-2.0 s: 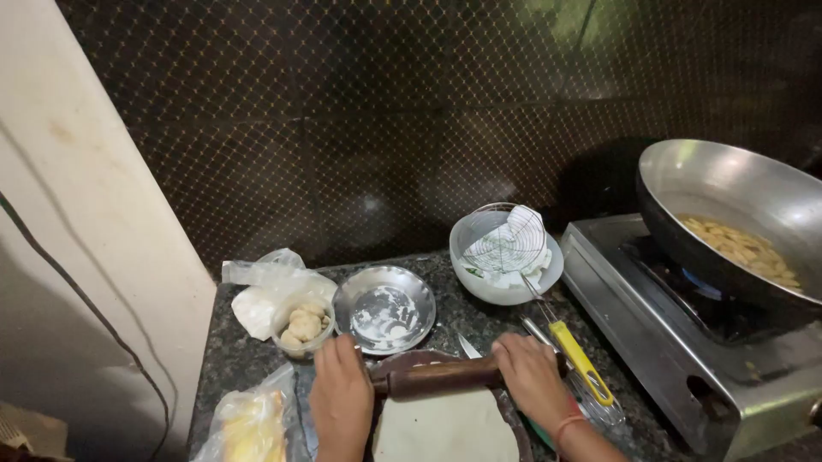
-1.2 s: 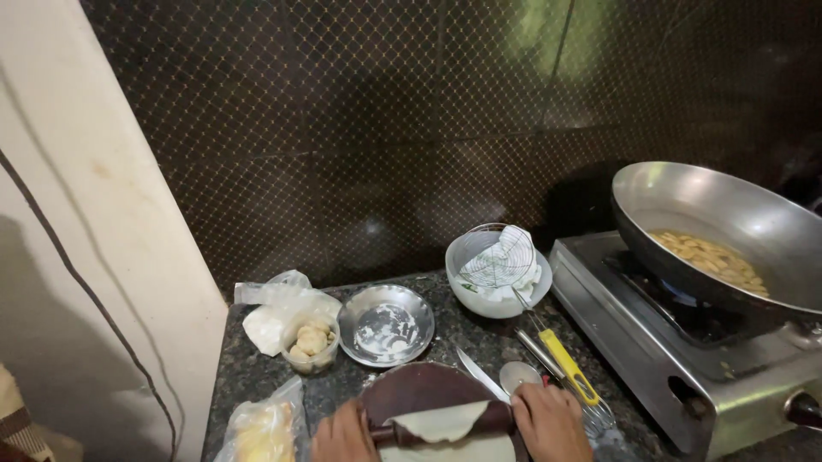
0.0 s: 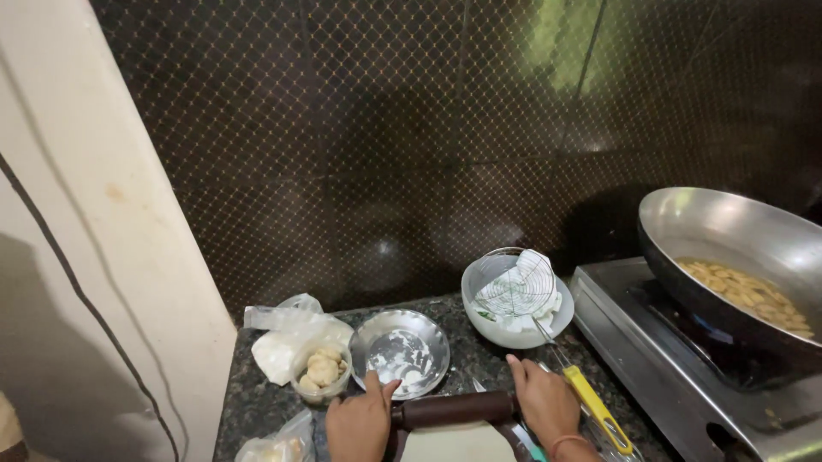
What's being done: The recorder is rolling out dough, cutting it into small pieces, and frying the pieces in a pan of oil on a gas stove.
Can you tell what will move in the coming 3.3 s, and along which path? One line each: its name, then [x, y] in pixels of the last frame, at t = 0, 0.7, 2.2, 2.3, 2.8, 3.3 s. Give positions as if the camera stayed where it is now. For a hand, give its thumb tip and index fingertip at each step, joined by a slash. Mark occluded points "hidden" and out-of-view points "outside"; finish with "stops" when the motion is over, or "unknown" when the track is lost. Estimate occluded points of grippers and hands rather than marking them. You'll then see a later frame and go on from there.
dark wooden rolling pin: [455, 409] [444, 412] [425, 347] [425, 346] [439, 452] outside
flat round dough sheet: [456, 447] [456, 447] [462, 366] [438, 427] [432, 443] [434, 452]
left hand: [394, 383]/[374, 387] [362, 384]/[341, 393] [337, 367]/[325, 390] [330, 368]/[320, 389] [358, 433]/[339, 456] [382, 454]/outside
right hand: [512, 360]/[523, 380] [521, 370]/[530, 372] [471, 398]/[454, 381] outside [542, 404]/[529, 392] [479, 438]/[483, 416]

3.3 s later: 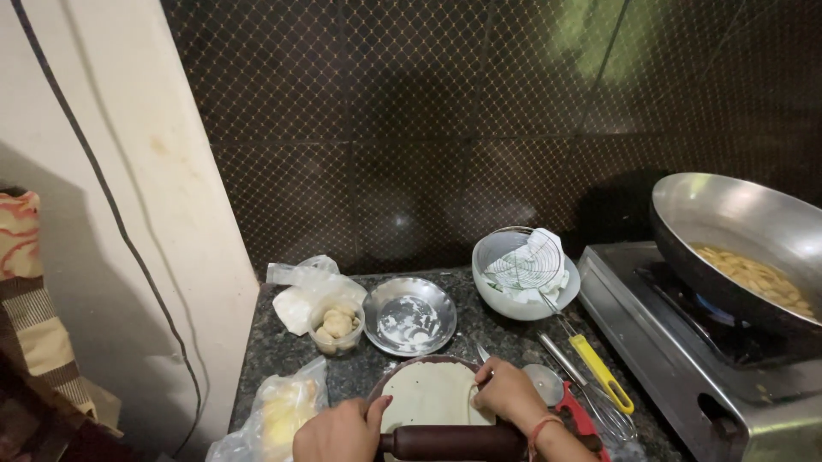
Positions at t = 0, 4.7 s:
dark wooden rolling pin: [452, 443] [432, 394]
left hand: [387, 401]/[366, 428] [352, 393]/[341, 372]
right hand: [477, 399]/[482, 381] [487, 358]/[498, 358]

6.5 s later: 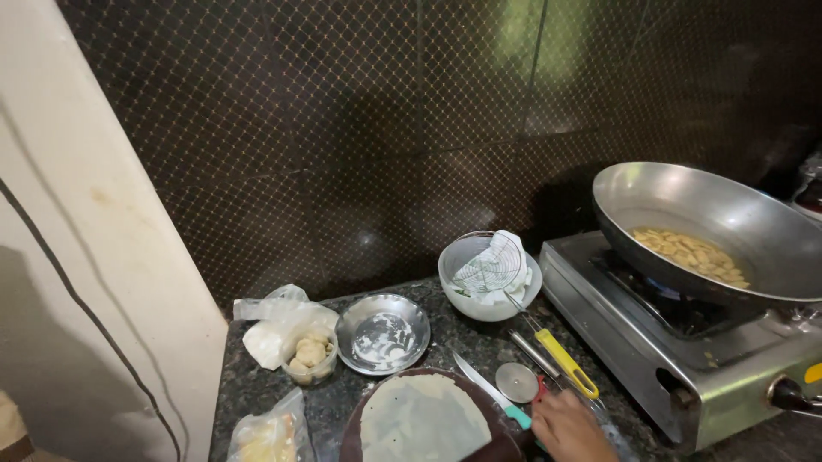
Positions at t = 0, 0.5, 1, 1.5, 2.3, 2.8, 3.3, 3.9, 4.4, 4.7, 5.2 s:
dark wooden rolling pin: [422, 411] [426, 428] [434, 425] [464, 399] hidden hidden hidden hidden hidden hidden hidden
wire skimmer with yellow handle: [523, 311] [523, 311] [514, 312] [533, 248] [791, 192] [762, 236] [760, 225] [788, 248] [766, 228] [774, 200] [763, 227]
right hand: [533, 416]/[535, 411] [489, 375]/[495, 377] [522, 344]/[529, 314] [578, 281]/[574, 268] outside outside outside outside outside outside outside

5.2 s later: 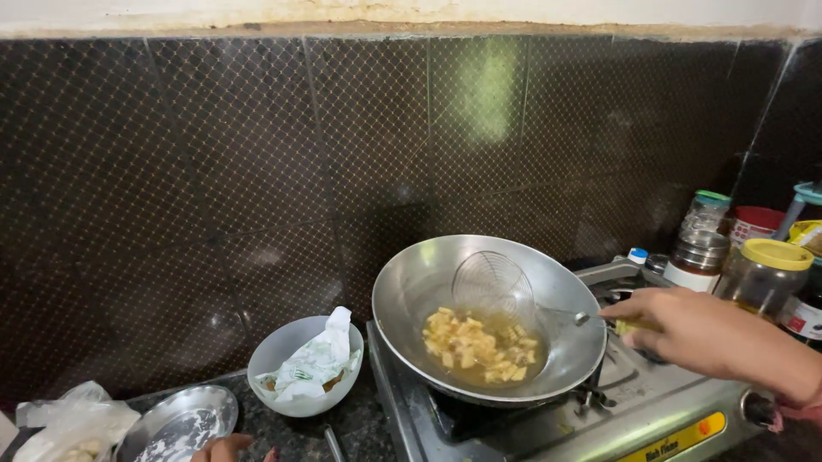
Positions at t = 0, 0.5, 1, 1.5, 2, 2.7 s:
wire skimmer with yellow handle: [563, 312] [555, 321] [570, 327] [579, 301] [560, 334] [557, 311]
right hand: [619, 341]/[603, 311] [639, 351]/[605, 323] [659, 356]/[624, 333] [660, 338]/[638, 308] [640, 360]/[607, 335] [633, 342]/[605, 313]

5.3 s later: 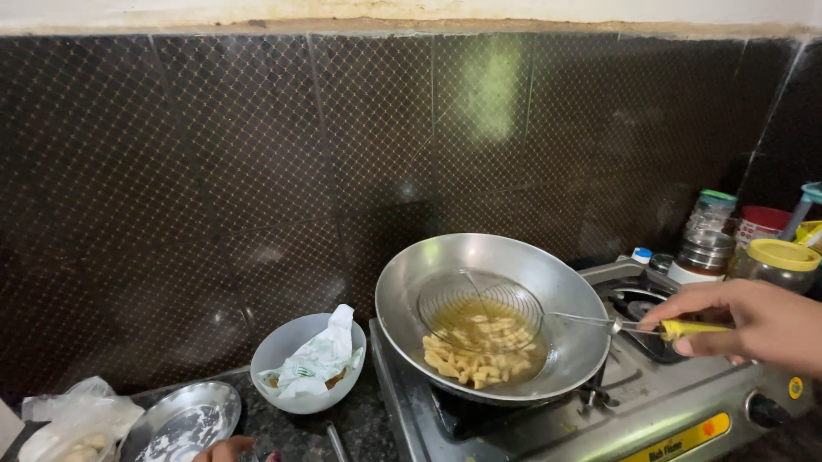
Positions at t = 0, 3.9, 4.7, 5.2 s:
wire skimmer with yellow handle: [578, 318] [571, 318] [574, 298] [576, 272]
right hand: [674, 354]/[651, 332] [650, 345]/[620, 319] [659, 337]/[625, 305] [651, 323]/[628, 291]

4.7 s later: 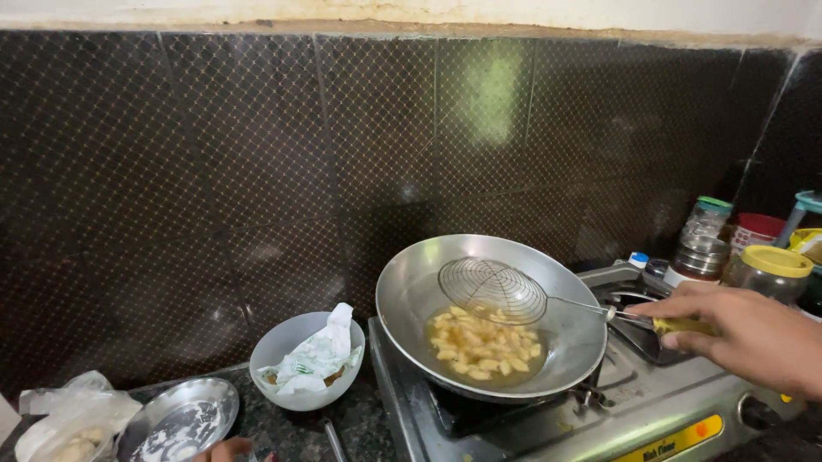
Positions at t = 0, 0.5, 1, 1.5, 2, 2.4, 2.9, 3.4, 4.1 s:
dark wooden rolling pin: hidden outside outside outside outside outside outside outside [239, 417]
wire skimmer with yellow handle: [578, 304] [580, 277] [478, 262] [358, 366] [343, 385] stops
left hand: [270, 450]/[242, 444] [268, 454]/[241, 445] outside outside outside outside outside outside outside
right hand: [664, 344]/[630, 312] [656, 330]/[633, 297] [527, 324]/[511, 287] [351, 421]/[355, 376] [325, 427]/[337, 383] outside outside outside [245, 441]/[270, 415]

